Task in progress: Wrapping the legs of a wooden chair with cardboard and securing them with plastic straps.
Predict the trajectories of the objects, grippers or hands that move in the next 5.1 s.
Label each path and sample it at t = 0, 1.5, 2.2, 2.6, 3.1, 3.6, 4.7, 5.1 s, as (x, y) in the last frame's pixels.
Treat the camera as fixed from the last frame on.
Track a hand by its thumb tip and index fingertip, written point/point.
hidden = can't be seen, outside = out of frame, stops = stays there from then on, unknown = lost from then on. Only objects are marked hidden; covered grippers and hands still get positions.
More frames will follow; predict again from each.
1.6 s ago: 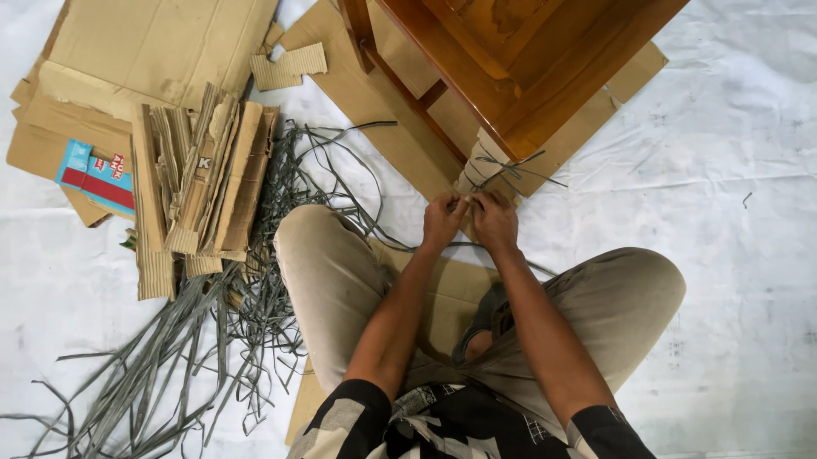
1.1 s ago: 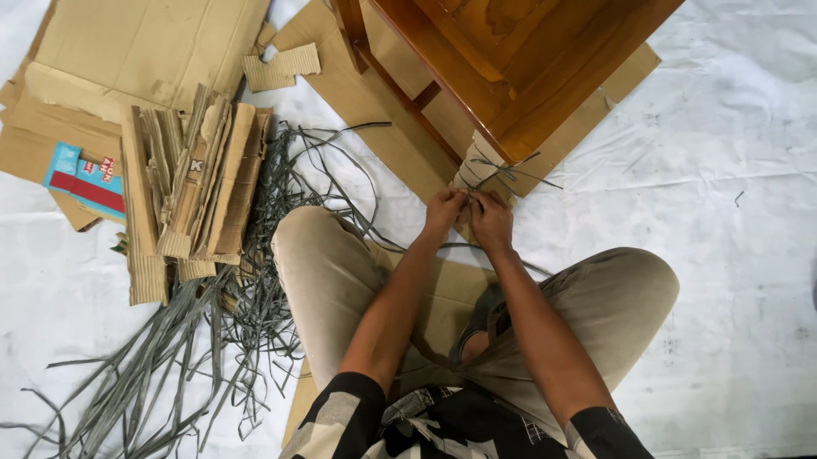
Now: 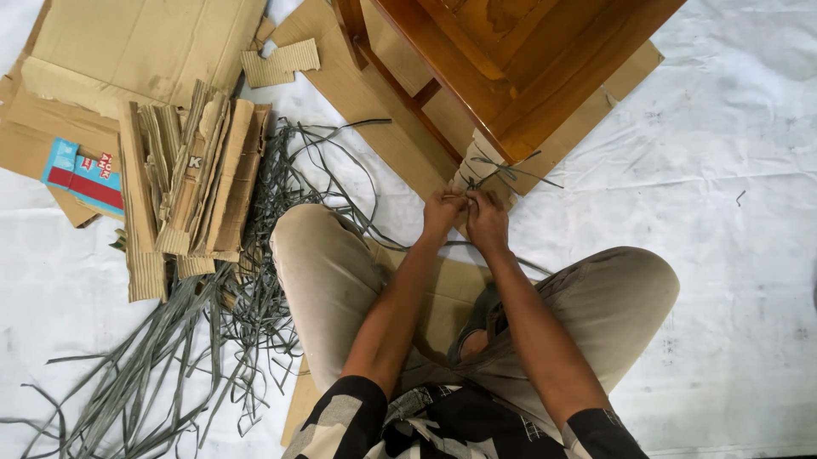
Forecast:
dark gray plastic strap: (467, 190) (474, 186) (481, 182) stops
dark gray plastic strap: hidden hidden hidden hidden hidden (388, 225) (414, 214) (435, 210)
left hand: (466, 199)/(462, 192) (456, 188)/(454, 181) (470, 203)/(466, 181) (465, 209)/(464, 184) (442, 213)/(444, 198) (407, 231)/(402, 224) (408, 204)/(395, 195) (433, 208)/(421, 195)
right hand: (473, 200)/(466, 195) (489, 202)/(493, 203) (491, 193)/(490, 184) (496, 174)/(502, 172) (496, 173)/(500, 170) (504, 189)/(510, 183) (438, 228)/(439, 224) (437, 218)/(438, 215)

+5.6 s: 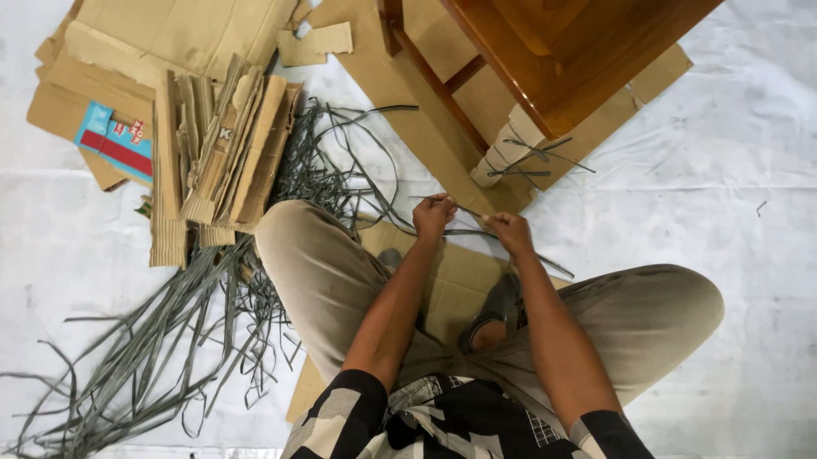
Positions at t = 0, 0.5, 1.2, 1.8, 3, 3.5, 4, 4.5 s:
dark gray plastic strap: (471, 213) (502, 191) (493, 230) (502, 233) (477, 189) (477, 201) stops
left hand: (451, 200)/(446, 196) (469, 193)/(463, 180) (470, 186)/(478, 166) (475, 183)/(481, 174) (462, 190)/(462, 191) (474, 211)/(475, 205) (484, 212)/(482, 212) (480, 220)/(474, 218)
right hand: (483, 221)/(488, 223) (555, 205)/(554, 206) (528, 187)/(512, 176) (536, 184)/(526, 180) (504, 197)/(510, 195) (488, 219)/(486, 215) (481, 226)/(477, 226) (486, 215)/(487, 212)

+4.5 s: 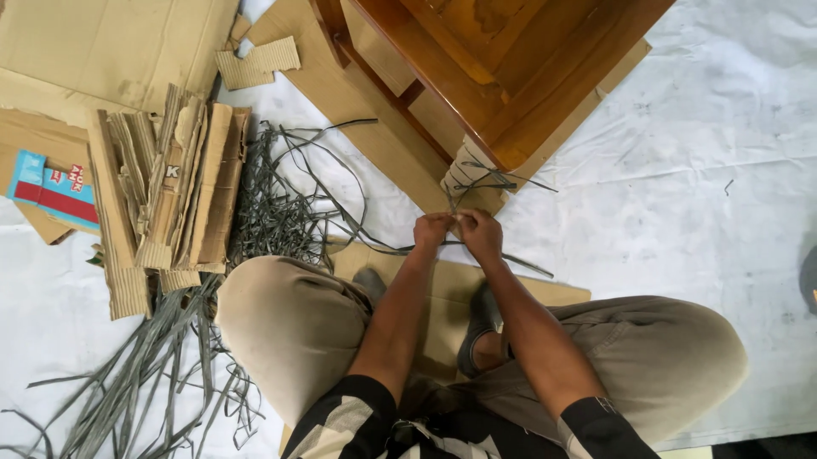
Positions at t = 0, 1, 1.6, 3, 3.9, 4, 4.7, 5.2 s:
left hand: (455, 220)/(450, 217) (442, 230)/(445, 225) (447, 206)/(450, 208) (433, 204)/(430, 205) (464, 225)/(462, 224) (463, 224)/(460, 224) (454, 230)/(457, 223) (443, 205)/(456, 210)
right hand: (459, 218)/(461, 214) (457, 220)/(449, 213) (459, 215)/(458, 215) (485, 212)/(487, 215) (459, 235)/(456, 235) (464, 231)/(461, 230) (467, 217)/(461, 213) (465, 214)/(466, 212)

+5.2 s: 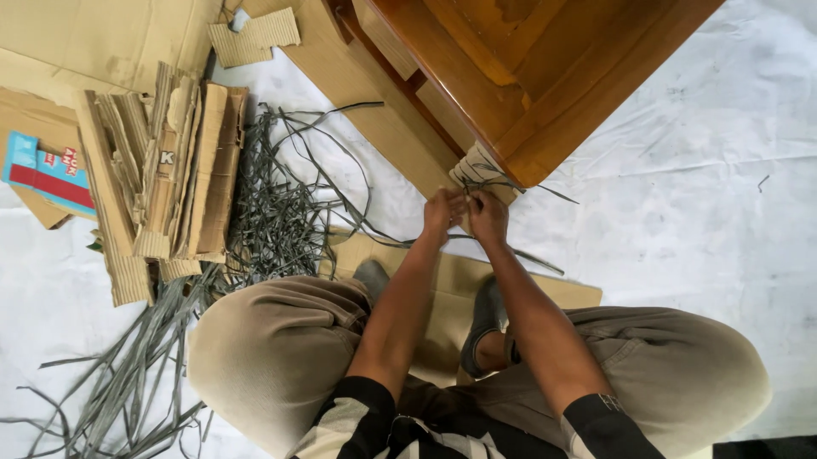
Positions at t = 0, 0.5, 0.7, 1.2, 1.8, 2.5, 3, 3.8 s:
left hand: (445, 188)/(459, 193) (464, 193)/(463, 193) (466, 192)/(465, 193) (463, 200)/(462, 191) (459, 193)/(460, 189) (461, 187)/(457, 185) (463, 201)/(470, 195) (449, 193)/(455, 177)
right hand: (468, 198)/(470, 196) (471, 194)/(476, 195) (475, 195)/(472, 191) (473, 200)/(468, 194) (477, 196)/(482, 192) (480, 195)/(487, 195) (469, 208)/(469, 203) (519, 189)/(516, 190)

